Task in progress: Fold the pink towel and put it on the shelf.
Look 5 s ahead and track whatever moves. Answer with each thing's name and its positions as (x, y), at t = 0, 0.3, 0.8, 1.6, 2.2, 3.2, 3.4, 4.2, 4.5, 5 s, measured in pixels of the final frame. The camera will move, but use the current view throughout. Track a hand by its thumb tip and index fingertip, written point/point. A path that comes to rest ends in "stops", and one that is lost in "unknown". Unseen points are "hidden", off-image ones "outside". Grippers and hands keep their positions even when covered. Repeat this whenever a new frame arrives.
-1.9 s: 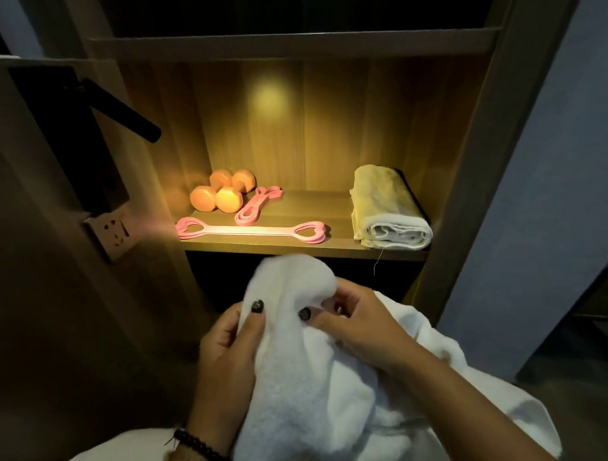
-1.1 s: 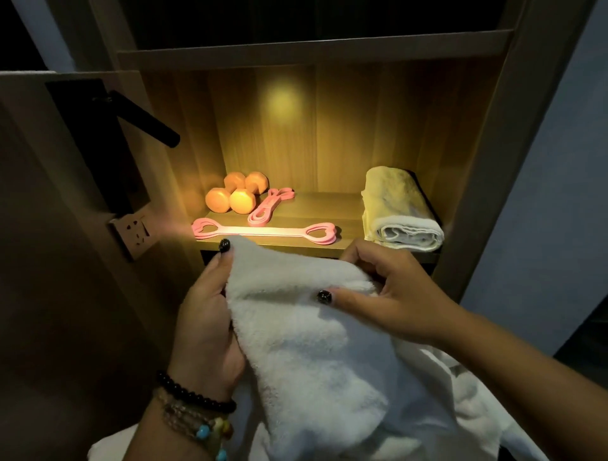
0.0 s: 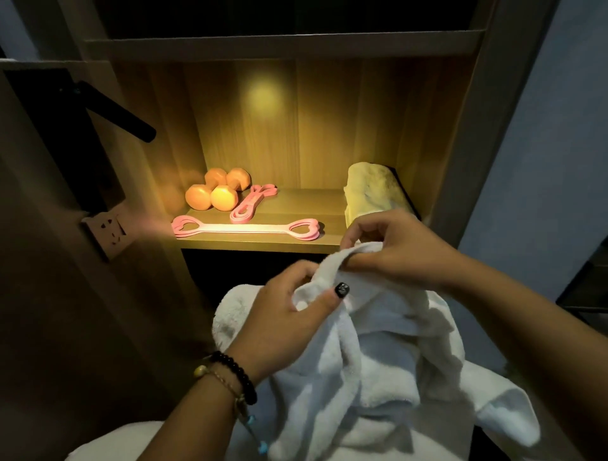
large white towel: (366, 366) (344, 349) (348, 345) (341, 342) (356, 357) (358, 342) (352, 337) (359, 301) (349, 279) (359, 307)
left hand: (345, 286)/(338, 276) (279, 261)/(288, 269) (293, 273)/(285, 215) (265, 261)/(276, 259) (355, 290)/(358, 289) (359, 298)/(372, 260) (344, 279)/(352, 277) (329, 254)/(319, 226) (367, 297)/(344, 295) (356, 312)/(342, 322)
right hand: (334, 256)/(338, 255) (357, 279)/(369, 292) (370, 268)/(364, 268) (415, 271)/(402, 261) (379, 274)/(370, 269) (355, 287)/(353, 294) (365, 305)/(364, 276) (412, 220)/(405, 231) (405, 211)/(390, 213) (431, 230)/(423, 210)

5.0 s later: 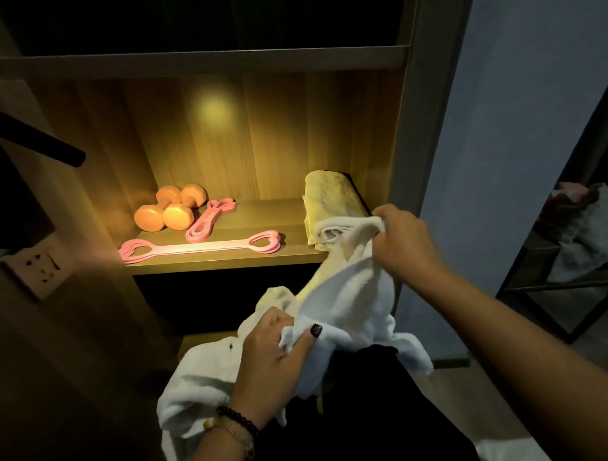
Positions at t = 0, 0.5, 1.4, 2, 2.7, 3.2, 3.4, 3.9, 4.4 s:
large white towel: (318, 318) (297, 372) (284, 363) (283, 361) (280, 372) (284, 374) (277, 371) (275, 380) (293, 294)
left hand: (314, 325)/(300, 338) (300, 335)/(286, 344) (266, 337)/(260, 341) (259, 330)/(252, 333) (261, 353)/(265, 338) (273, 360)/(276, 334) (266, 355)/(273, 344) (249, 378)/(260, 362) (240, 243)/(251, 238)
right hand: (381, 235)/(372, 216) (307, 327)/(305, 332) (301, 321)/(289, 317) (307, 328)/(295, 325) (294, 359)/(285, 360) (287, 348)/(281, 347) (298, 342)/(292, 339) (317, 345)/(305, 303) (309, 252)/(306, 264)

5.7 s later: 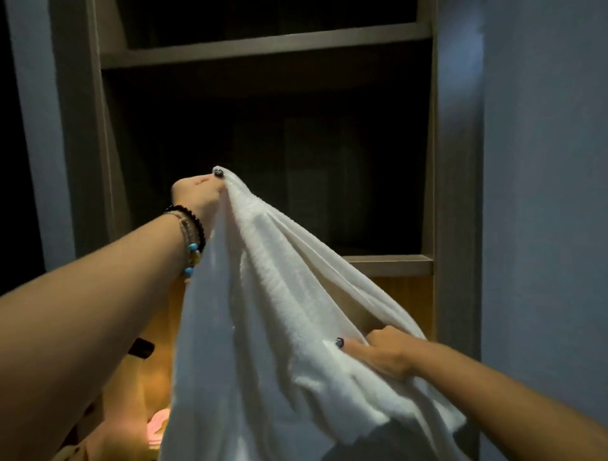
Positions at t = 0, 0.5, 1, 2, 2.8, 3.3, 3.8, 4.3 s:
large white towel: (285, 352) (302, 378) (264, 379) (263, 378) (305, 357) (301, 383) outside outside
left hand: (225, 179)/(228, 186) (211, 211)/(213, 207) (282, 222)/(288, 228) (252, 187)/(241, 200) (243, 265)/(223, 247) (239, 254)/(229, 258) (214, 317)/(223, 345) (275, 457)/(269, 451)
right hand: (336, 339)/(360, 352) (439, 359)/(472, 356) (295, 309)/(289, 314) (283, 267)/(284, 292) (361, 269)/(358, 269) (372, 282)/(369, 271) (318, 341)/(320, 343) (296, 429)/(292, 417)

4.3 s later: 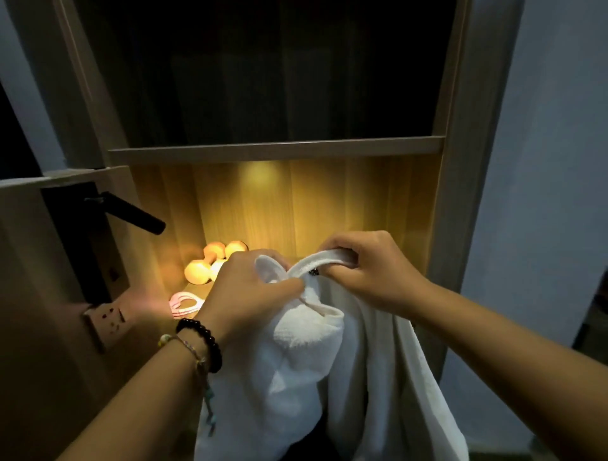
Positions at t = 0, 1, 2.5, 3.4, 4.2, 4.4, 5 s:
large white towel: (318, 366) (319, 358) (331, 359) (338, 343) (375, 259) (384, 293) (390, 428)
left hand: (301, 282)/(295, 279) (272, 258)/(263, 266) (228, 267)/(214, 284) (263, 243)/(246, 272) (346, 160)/(367, 197) (352, 245)/(362, 223) (377, 392)/(360, 334)
right hand: (318, 264)/(313, 256) (452, 332)/(448, 333) (468, 312)/(499, 323) (446, 258)/(436, 258) (356, 189)/(356, 197) (368, 225)/(369, 220) (356, 345)/(367, 337)

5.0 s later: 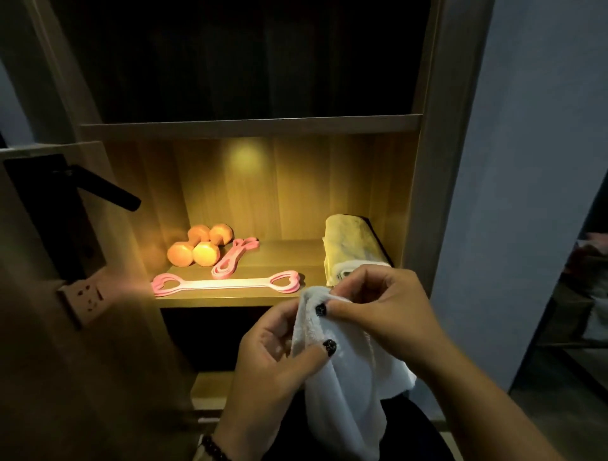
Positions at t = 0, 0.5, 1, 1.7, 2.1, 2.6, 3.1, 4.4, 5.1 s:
large white towel: (347, 380) (328, 400) (329, 323) (342, 199) (339, 198) (351, 219) (335, 221) outside (327, 435)
left hand: (336, 347)/(324, 297) (283, 364)/(291, 340) (258, 258)/(272, 240) (224, 95)/(223, 87) (243, 92)/(256, 85) (261, 125)/(265, 130) (230, 96)/(233, 96) (259, 366)/(268, 360) (290, 359)/(282, 348)
right hand: (319, 307)/(330, 300) (348, 426)/(351, 408) (387, 332)/(390, 314) (399, 82)/(404, 64) (407, 92)/(423, 90) (412, 130)/(422, 121) (423, 110)/(440, 94) (410, 334)/(427, 348) (359, 359)/(355, 343)

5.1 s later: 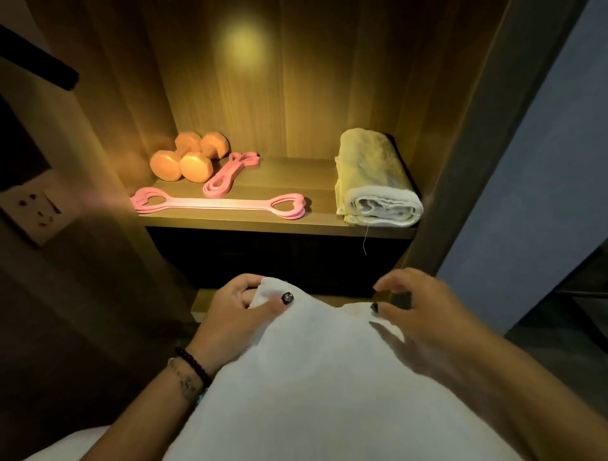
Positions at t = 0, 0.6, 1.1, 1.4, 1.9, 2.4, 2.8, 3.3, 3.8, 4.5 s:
large white towel: (328, 390) (314, 382) (312, 369) (308, 344) (332, 344) (340, 377) (338, 372) (319, 397) (338, 401) (356, 409)
left hand: (288, 303)/(279, 287) (252, 314)/(251, 337) (299, 298)/(284, 298) (300, 283)/(297, 258) (345, 295)/(342, 235) (343, 358)/(300, 260) (337, 333)/(311, 277) (348, 301)/(362, 308) (306, 282)/(350, 303) (324, 356)/(342, 328)
right hand: (372, 305)/(370, 287) (307, 328)/(305, 303) (302, 334)/(304, 324) (308, 343)/(307, 321) (384, 307)/(370, 290) (385, 339)/(368, 319) (381, 309)/(362, 293) (354, 330)/(331, 307) (366, 334)/(353, 317) (365, 338)/(348, 304)

